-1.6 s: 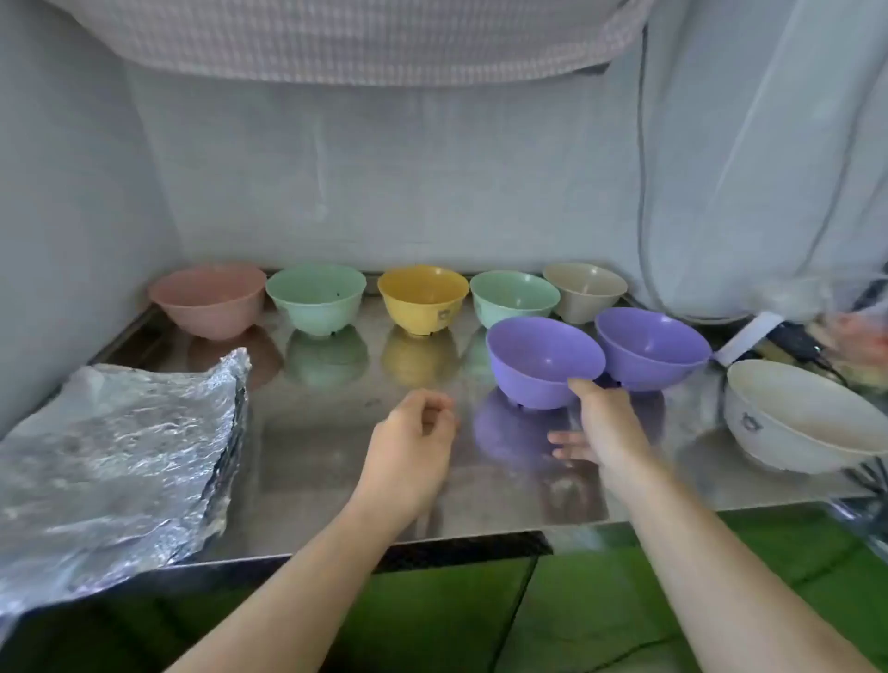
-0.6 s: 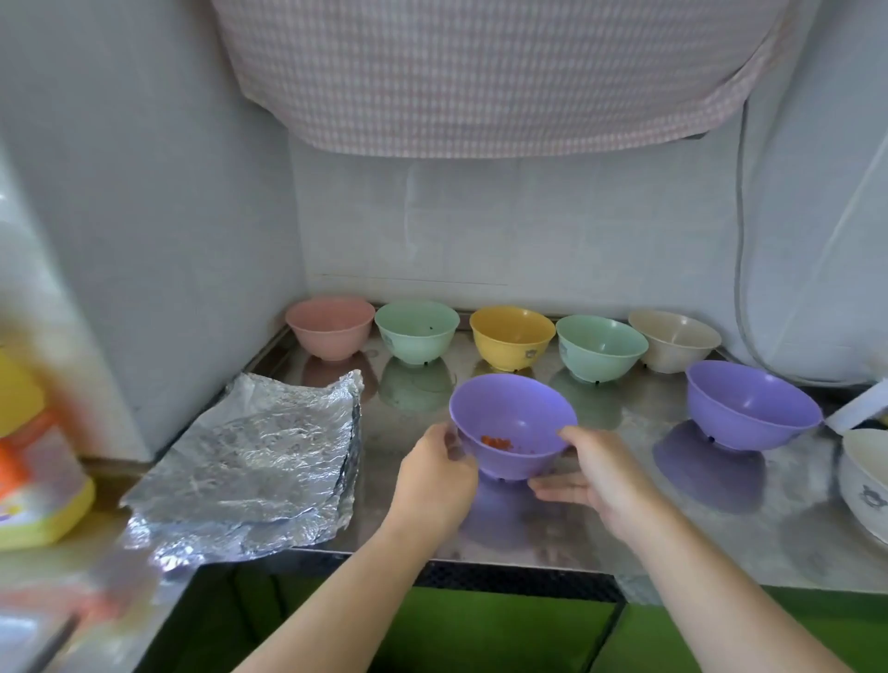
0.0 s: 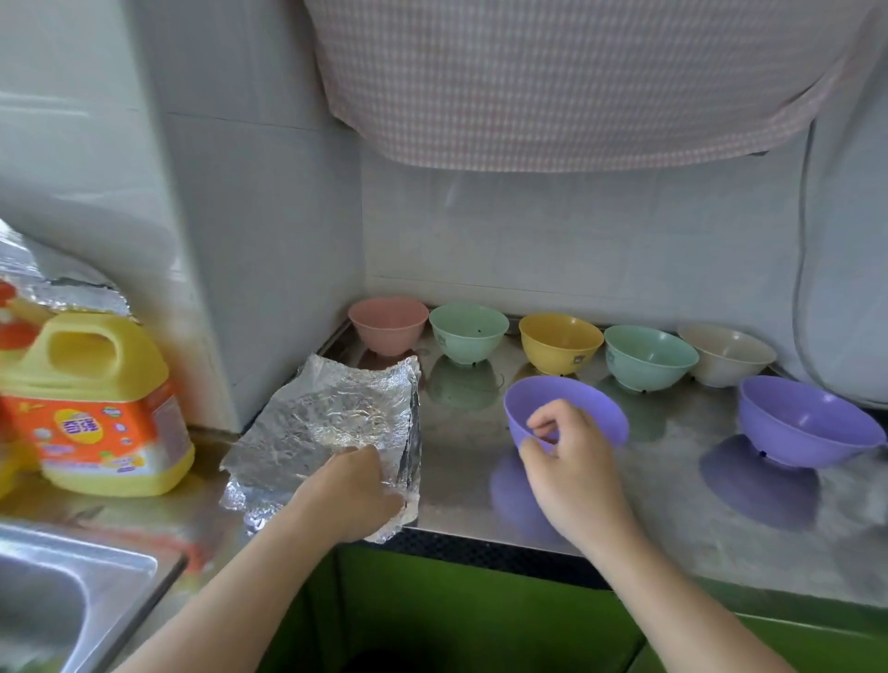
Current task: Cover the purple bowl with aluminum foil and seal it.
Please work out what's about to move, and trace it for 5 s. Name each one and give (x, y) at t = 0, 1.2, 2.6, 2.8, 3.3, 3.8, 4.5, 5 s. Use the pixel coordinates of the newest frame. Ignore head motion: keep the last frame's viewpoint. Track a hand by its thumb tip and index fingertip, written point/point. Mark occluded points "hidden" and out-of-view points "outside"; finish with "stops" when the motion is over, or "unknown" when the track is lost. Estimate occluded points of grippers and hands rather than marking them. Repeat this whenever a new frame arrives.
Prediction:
aluminum foil sheet: (337, 427) (554, 373) (549, 418) (549, 426) (556, 431) (558, 438) (557, 428) (558, 421)
left hand: (397, 494)/(376, 485) (519, 445)/(554, 445) (568, 413)/(556, 369) (565, 405)/(547, 370) (563, 394)/(557, 378) (562, 373)/(558, 360) (560, 400)/(540, 385) (551, 396)/(539, 400)
right hand: (533, 442)/(530, 433) (635, 401)/(624, 398) (560, 390)/(559, 363) (566, 391)/(568, 373) (577, 397)/(572, 378) (573, 380)/(560, 368) (583, 418)/(580, 411) (582, 398)/(579, 372)

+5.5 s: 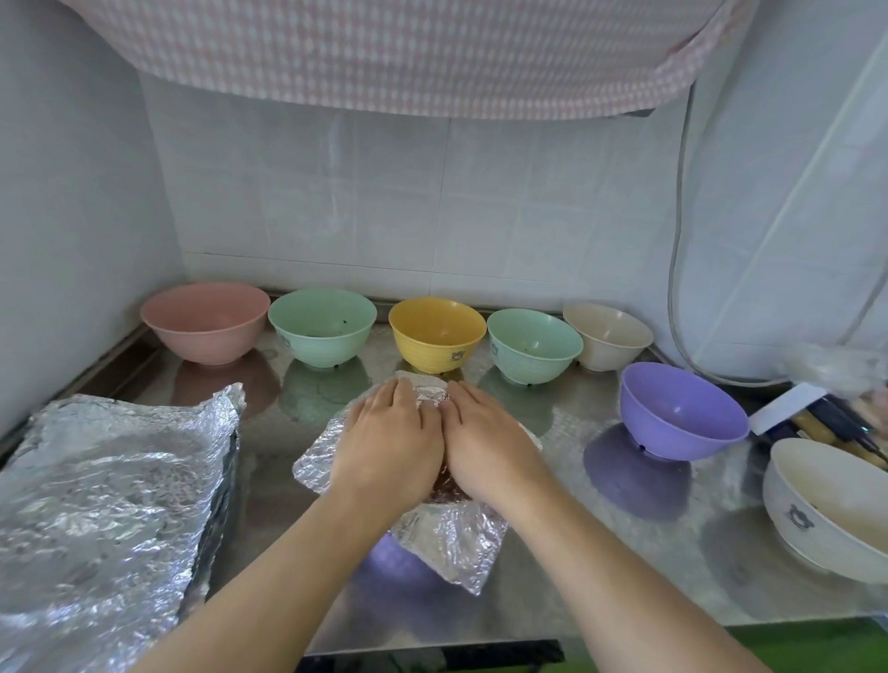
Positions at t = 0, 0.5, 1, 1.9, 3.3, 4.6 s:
left hand: (416, 415)/(411, 430) (426, 415)/(413, 392) (445, 449)/(404, 395) (421, 404)/(420, 393) (412, 408)/(421, 393) (381, 528)/(381, 525)
right hand: (456, 432)/(454, 427) (435, 392)/(430, 370) (443, 386)/(432, 364) (443, 410)/(433, 371) (469, 420)/(460, 407) (481, 500)/(473, 503)

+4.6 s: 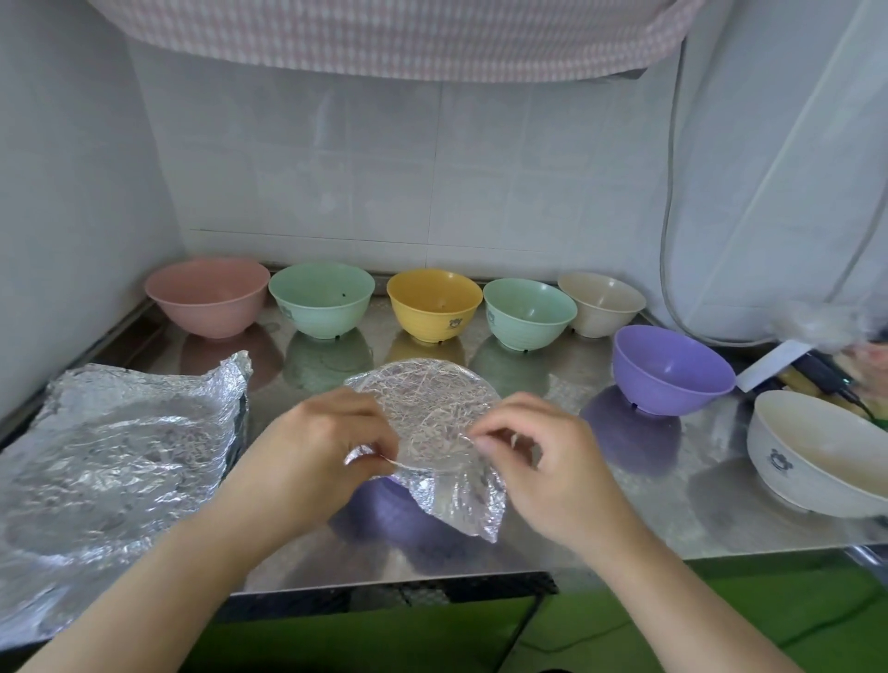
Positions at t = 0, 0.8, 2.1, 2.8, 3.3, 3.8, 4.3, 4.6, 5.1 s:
purple plastic bowl with red food bits: (427, 441) (434, 437) (427, 421) (449, 416) (446, 411) (451, 421) (453, 422) (457, 434) (460, 417)
aluminum foil sheet: (430, 423) (433, 404) (427, 408) (451, 406) (441, 391) (446, 387) (449, 388) stops
left hand: (387, 473)/(386, 467) (425, 463)/(416, 451) (354, 410)/(380, 403) (456, 465)/(450, 464) (466, 469)/(447, 451) (433, 463)/(428, 452) (460, 463)/(449, 446) (444, 457)/(438, 446) (459, 457)/(453, 447)
right hand: (479, 445)/(472, 447) (457, 454)/(459, 457) (513, 401)/(481, 399) (517, 435)/(498, 429) (469, 451)/(481, 446) (471, 448)/(482, 451) (463, 449)/(479, 443) (478, 449)/(484, 445) (478, 449)/(484, 445)

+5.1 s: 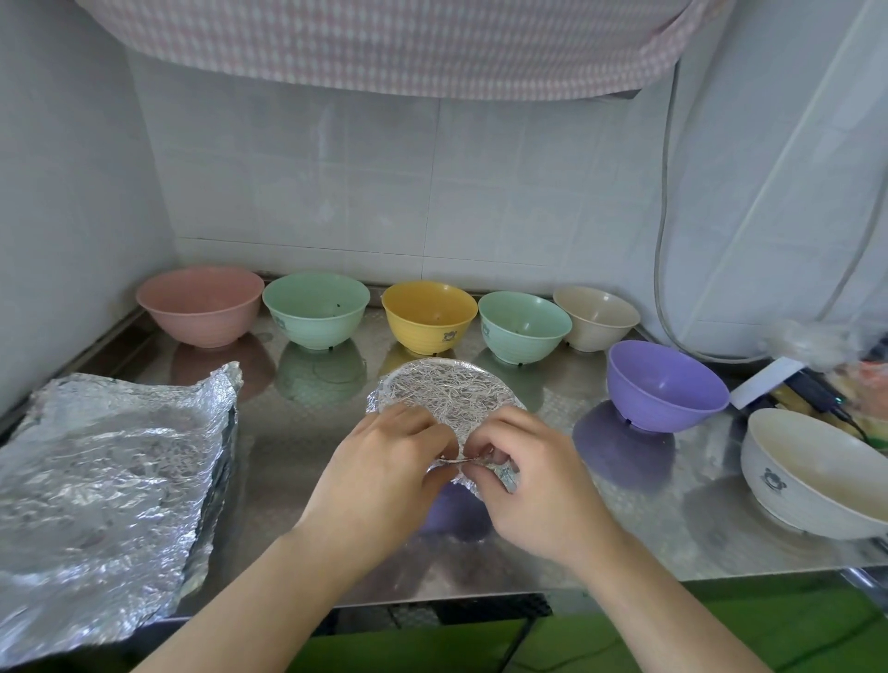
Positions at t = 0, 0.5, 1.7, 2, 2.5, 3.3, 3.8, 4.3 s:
purple plastic bowl with red food bits: (452, 433) (454, 437) (454, 435) (454, 453) (455, 454) (464, 439) (467, 439) (465, 448)
aluminum foil sheet: (447, 401) (449, 403) (451, 402) (452, 411) (455, 413) (460, 405) stops
left hand: (451, 475)/(445, 465) (447, 477)/(444, 462) (453, 477)/(448, 466) (432, 469)/(429, 462) (430, 462)/(431, 466) (466, 487)/(452, 467) (467, 488)/(457, 465) (454, 476)/(448, 461)

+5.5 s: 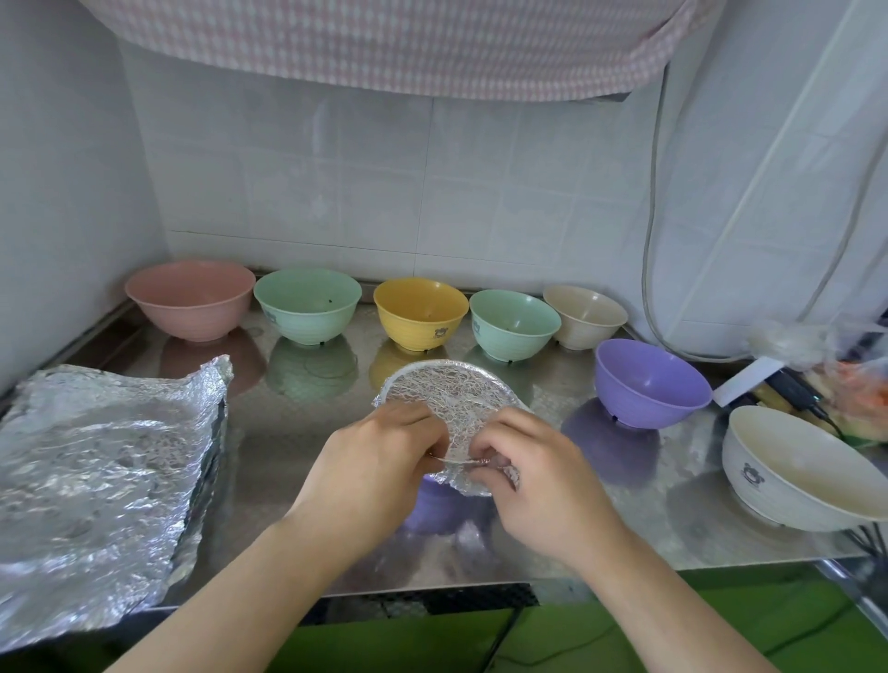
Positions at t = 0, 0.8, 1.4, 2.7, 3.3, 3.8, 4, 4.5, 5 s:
purple plastic bowl with red food bits: (452, 451) (456, 435) (461, 454) (461, 436) (458, 430) (455, 428) (456, 429) stops
left hand: (414, 463)/(426, 458) (465, 480)/(444, 462) (448, 465)/(441, 461) (457, 468)/(451, 463) (459, 465)/(445, 460) (461, 457)/(443, 453) (466, 458)/(447, 454) (463, 467)/(448, 461) (464, 469)/(448, 464)
right hand: (476, 469)/(481, 463) (474, 472)/(481, 468) (487, 466)/(488, 463) (478, 472)/(487, 466) (485, 479)/(511, 486) (465, 482)/(497, 477) (478, 483)/(512, 475) (474, 482)/(477, 483) (485, 492)/(485, 502)

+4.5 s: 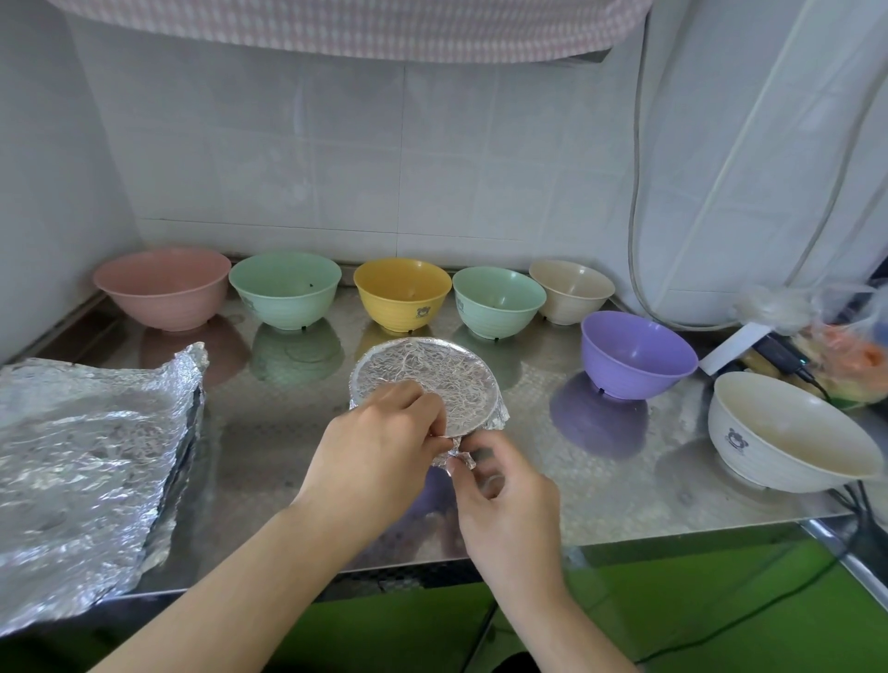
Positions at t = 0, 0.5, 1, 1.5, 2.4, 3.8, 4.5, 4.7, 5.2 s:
left hand: (442, 443)/(425, 438) (442, 445)/(425, 440) (444, 441)/(427, 437) (436, 457)/(418, 442) (415, 459)/(394, 424) (421, 438)/(417, 420) (438, 434)/(430, 431) stops
right hand: (453, 457)/(456, 458) (466, 467)/(464, 476) (457, 461)/(452, 468) (445, 451)/(474, 486) (480, 428)/(480, 414) (462, 433)/(472, 442) (470, 432)/(483, 427) (469, 427)/(473, 434) (469, 429)/(472, 451)

